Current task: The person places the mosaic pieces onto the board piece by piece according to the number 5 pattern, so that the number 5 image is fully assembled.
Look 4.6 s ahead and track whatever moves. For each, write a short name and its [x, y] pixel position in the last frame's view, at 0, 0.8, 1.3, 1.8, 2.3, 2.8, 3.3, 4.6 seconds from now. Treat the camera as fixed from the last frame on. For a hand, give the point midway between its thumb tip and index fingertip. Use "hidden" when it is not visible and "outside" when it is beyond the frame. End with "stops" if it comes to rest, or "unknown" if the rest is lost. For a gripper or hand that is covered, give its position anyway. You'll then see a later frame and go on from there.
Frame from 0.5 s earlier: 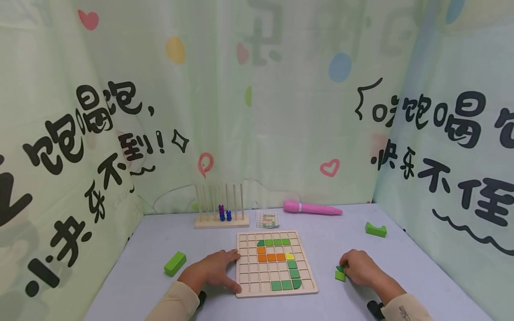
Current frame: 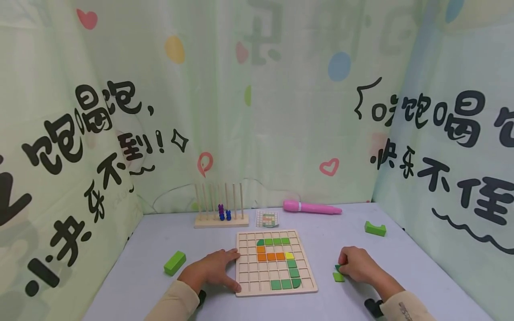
dark green quarter-circle mosaic tile: [338, 267] [274, 278] [263, 282] stops
light green square mosaic tile: [338, 277] [338, 277] [338, 277] [338, 277] [338, 278] [338, 278] [338, 278] [286, 272]
right hand: [344, 264] [282, 277] [270, 280] [270, 280] [290, 266] [329, 269] [339, 276] [292, 267]

